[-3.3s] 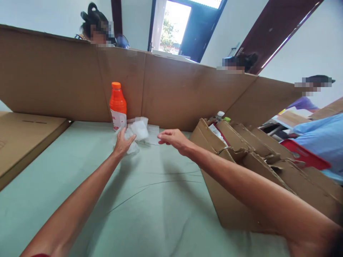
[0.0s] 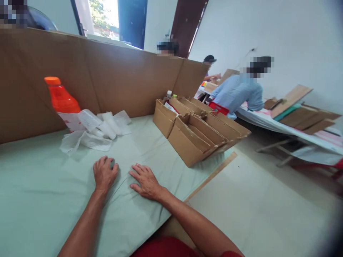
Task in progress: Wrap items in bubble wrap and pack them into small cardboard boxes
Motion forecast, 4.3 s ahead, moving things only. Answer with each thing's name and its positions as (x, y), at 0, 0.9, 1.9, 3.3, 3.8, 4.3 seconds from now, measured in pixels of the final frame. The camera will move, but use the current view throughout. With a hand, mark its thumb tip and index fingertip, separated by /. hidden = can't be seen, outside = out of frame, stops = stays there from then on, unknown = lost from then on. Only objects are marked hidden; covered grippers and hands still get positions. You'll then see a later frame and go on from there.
small cardboard box with red snack packets: (189, 143) (194, 143) (116, 191) (111, 161) (113, 154) (108, 153)
left hand: (114, 163)/(114, 160) (159, 221)/(156, 202) (98, 221)/(82, 214) (92, 190)/(86, 190) (97, 178)/(87, 177) (94, 194)/(78, 187)
right hand: (129, 187)/(128, 173) (194, 143)/(194, 143) (151, 188)/(144, 175) (160, 162)/(156, 151) (135, 159)/(134, 151) (142, 164)/(139, 154)

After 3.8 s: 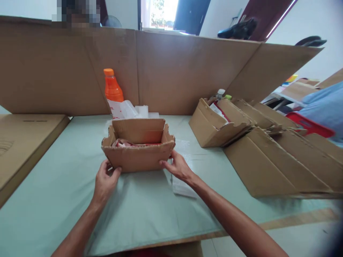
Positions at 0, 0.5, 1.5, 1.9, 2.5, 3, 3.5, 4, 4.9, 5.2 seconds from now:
long bubble wrap strip: (185, 177) (185, 177) (184, 194) (197, 209) (187, 203) (189, 204) (187, 204) (179, 204) (176, 222) (172, 213)
left hand: (121, 165)/(115, 161) (116, 178)/(107, 166) (161, 205)/(170, 179) (155, 233)/(161, 198) (166, 211)/(168, 193) (170, 224)/(173, 205) (169, 212)/(170, 198) (164, 216)/(167, 202) (157, 225)/(160, 208) (158, 215)/(156, 199)
right hand: (159, 160)/(160, 151) (165, 168)/(164, 156) (186, 202)/(184, 200) (186, 224)/(182, 223) (190, 219)/(187, 206) (185, 227)/(178, 221) (186, 233)/(181, 221) (186, 235)/(182, 220) (186, 232)/(180, 218) (178, 227)/(173, 216)

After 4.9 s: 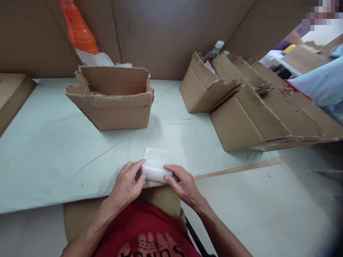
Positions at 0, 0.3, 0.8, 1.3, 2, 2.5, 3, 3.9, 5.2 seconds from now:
small cardboard box with red snack packets: (114, 100) (114, 100) (114, 100) (121, 96) (113, 135) (116, 136) (116, 136) (168, 139) outside
long bubble wrap strip: (156, 166) (154, 161) (150, 174) (162, 152) (180, 97) (113, 127) (121, 127) (159, 130) hidden
left hand: (143, 173)/(146, 161) (144, 166)/(142, 155) (143, 179)/(140, 155) (104, 105)/(107, 91) (84, 160)/(88, 156) (85, 168)/(89, 167) (83, 164)/(48, 144) (141, 171)/(123, 134) unknown
right hand: (167, 175)/(163, 167) (161, 173)/(157, 166) (152, 184)/(150, 162) (162, 151)/(161, 151) (171, 102)/(174, 94) (119, 131)/(119, 134) (156, 152)/(158, 134) (182, 152)/(185, 147) (75, 138)/(63, 132)

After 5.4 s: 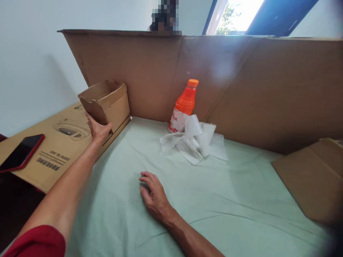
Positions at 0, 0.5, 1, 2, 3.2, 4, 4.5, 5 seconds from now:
small cardboard box with red snack packets: (107, 107) (117, 110) stops
small cardboard box with white and blue snack packets: (312, 178) (312, 178) (312, 178) (312, 178) (176, 183) (183, 182) (202, 174) (218, 174)
short bubble wrap sheet: hidden hidden hidden hidden (236, 146) (271, 205) (271, 205) outside
left hand: (111, 123)/(89, 114) (131, 169)/(130, 159) (158, 213)/(155, 192) outside/(187, 213) (178, 210)/(160, 189) (174, 215)/(162, 196) (180, 194)/(166, 175) outside/(198, 255)
right hand: (144, 189)/(138, 181) (142, 185)/(137, 178) (157, 214)/(156, 203) unknown

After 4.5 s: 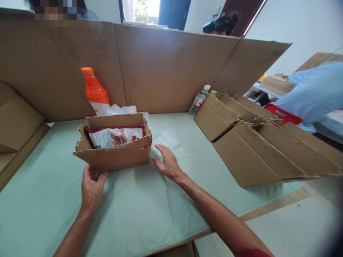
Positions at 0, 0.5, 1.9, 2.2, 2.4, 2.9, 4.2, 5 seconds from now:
small cardboard box with white and blue snack packets: (116, 145) (116, 139) (116, 139) (116, 139) (116, 139) (116, 139) (116, 139) (114, 137)
short bubble wrap sheet: (166, 142) (167, 172) hidden (155, 183) (157, 186) (158, 187) (150, 192) (109, 138)
left hand: (107, 169)/(96, 161) (128, 220)/(124, 200) unknown
right hand: (152, 160)/(152, 146) (174, 187)/(168, 184) unknown

